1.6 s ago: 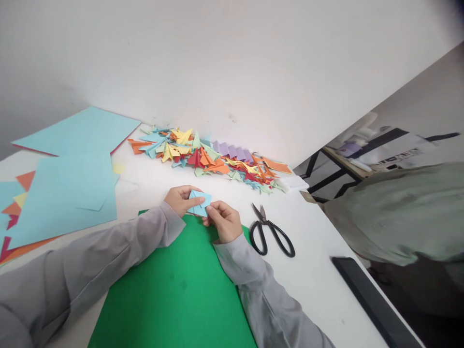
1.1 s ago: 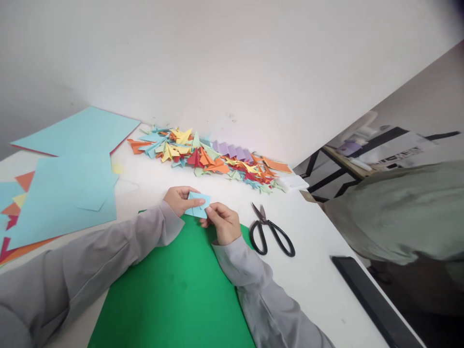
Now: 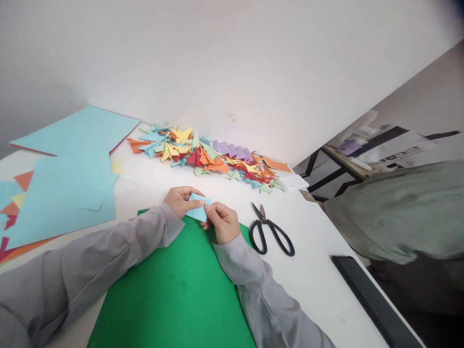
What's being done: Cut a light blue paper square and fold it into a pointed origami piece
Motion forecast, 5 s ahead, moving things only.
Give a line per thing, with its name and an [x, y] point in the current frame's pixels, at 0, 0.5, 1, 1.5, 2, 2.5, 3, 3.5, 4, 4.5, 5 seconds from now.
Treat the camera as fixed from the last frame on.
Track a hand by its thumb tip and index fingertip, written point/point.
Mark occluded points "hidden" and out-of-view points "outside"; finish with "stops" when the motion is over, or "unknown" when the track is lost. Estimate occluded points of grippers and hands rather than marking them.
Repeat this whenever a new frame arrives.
small folded light blue paper: [199, 206] [199, 205] [199, 207] [199, 209] [198, 211] [200, 211] [201, 207] [201, 211] [208, 203] [211, 204] [208, 199]
left hand: [208, 203]/[203, 197] [208, 202]/[205, 196] [209, 204]/[205, 197] [208, 205]/[207, 196] [201, 195]/[205, 192] [202, 195]/[208, 191] [207, 204]/[204, 188] [208, 214]/[208, 196] [209, 205]/[203, 191] [211, 210]/[203, 198] [205, 200]/[199, 191]
right hand: [205, 204]/[206, 218] [201, 207]/[206, 216] [202, 208]/[207, 218] [205, 209]/[208, 219] [205, 209]/[208, 219] [203, 206]/[209, 219] [205, 206]/[209, 217] [207, 205]/[209, 206] [203, 208]/[204, 211] [204, 209]/[204, 212] [204, 211]/[201, 209]

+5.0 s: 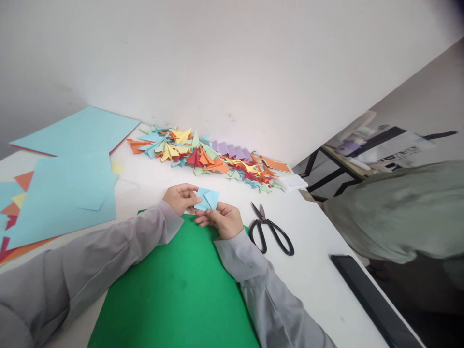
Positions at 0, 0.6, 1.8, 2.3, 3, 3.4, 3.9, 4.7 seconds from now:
small folded light blue paper: [207, 199] [205, 199] [202, 210] [202, 210] [196, 207] [196, 205] [199, 204] [208, 195]
left hand: [205, 200]/[198, 191] [204, 199]/[200, 191] [210, 209]/[201, 202] [209, 209]/[204, 201] [201, 197]/[201, 189] [201, 195]/[199, 188] [208, 204]/[202, 195] [203, 191]/[202, 188]
right hand: [203, 210]/[200, 209] [209, 205]/[203, 207] [205, 207]/[203, 215] [205, 206]/[203, 218] [201, 210]/[197, 217] [203, 207]/[199, 213] [204, 207]/[204, 213] [214, 199]/[213, 199]

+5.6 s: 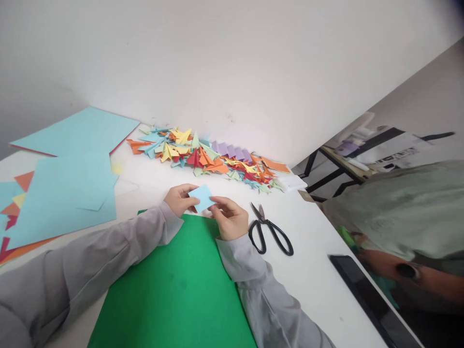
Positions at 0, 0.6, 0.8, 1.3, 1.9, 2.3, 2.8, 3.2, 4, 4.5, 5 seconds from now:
small folded light blue paper: [202, 198] [205, 196] [210, 194] [211, 195] [212, 192] [212, 194] [213, 195] stops
left hand: [202, 202]/[202, 191] [203, 196]/[191, 191] [205, 194]/[199, 187] [208, 203]/[206, 197] [209, 202]/[205, 198] [211, 205]/[206, 203] [210, 199]/[204, 200] [212, 204]/[206, 208] [212, 207]/[205, 212] stops
right hand: [211, 206]/[210, 198] [205, 212]/[201, 200] [209, 206]/[209, 198] [209, 206]/[212, 195] [209, 204]/[212, 199] [213, 200]/[216, 201] [214, 201]/[217, 201] [215, 200]/[219, 201] [215, 199]/[223, 202] [213, 201]/[222, 203] [214, 201]/[226, 199]

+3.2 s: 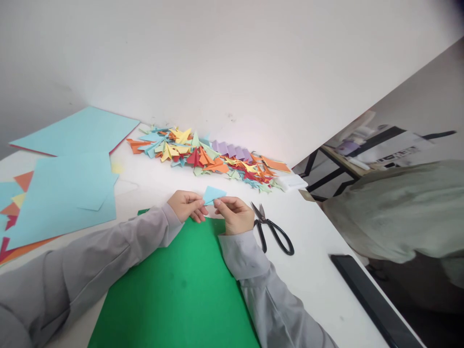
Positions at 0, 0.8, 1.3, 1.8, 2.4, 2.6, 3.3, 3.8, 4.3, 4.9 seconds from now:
right hand: [215, 199]/[219, 201] [215, 199]/[223, 201] [214, 201]/[222, 203] [214, 201]/[227, 198] [216, 200]/[228, 199] [217, 200]/[227, 198] [215, 201]/[225, 200] [212, 203]/[221, 201] [206, 205]/[207, 208] [213, 200]/[216, 213]

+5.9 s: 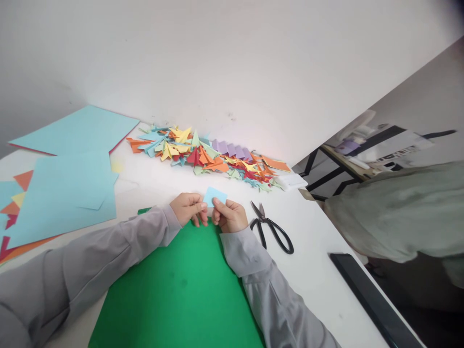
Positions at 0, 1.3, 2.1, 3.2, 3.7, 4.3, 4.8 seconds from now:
small folded light blue paper: [215, 196] [207, 198] [210, 199] [211, 205] [213, 203] [213, 199] [212, 196]
left hand: [213, 206]/[205, 210] [212, 202]/[203, 209] [214, 201]/[201, 209] [213, 219]/[207, 220] [216, 213]/[204, 215] [212, 204]/[199, 208] [209, 195]/[197, 204]
right hand: [214, 198]/[217, 213] [215, 198]/[211, 212] [219, 194]/[212, 213] [205, 207]/[208, 223] [210, 203]/[213, 219] [216, 200]/[219, 220] [217, 199]/[218, 218]

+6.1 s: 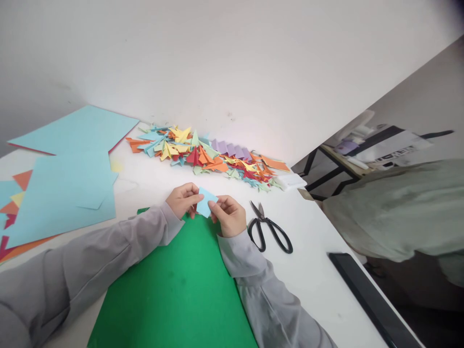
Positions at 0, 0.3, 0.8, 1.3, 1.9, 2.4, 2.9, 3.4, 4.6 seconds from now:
small folded light blue paper: [206, 202] [206, 202] [206, 205] [206, 205] [206, 201] [203, 204] [202, 206] [205, 203] [198, 211]
right hand: [210, 201]/[214, 203] [208, 202]/[210, 197] [208, 205]/[209, 199] [207, 205]/[209, 195] [206, 203]/[208, 192] [209, 206]/[205, 195] [209, 208]/[204, 196] [205, 204]/[205, 207] [201, 208]/[200, 213]

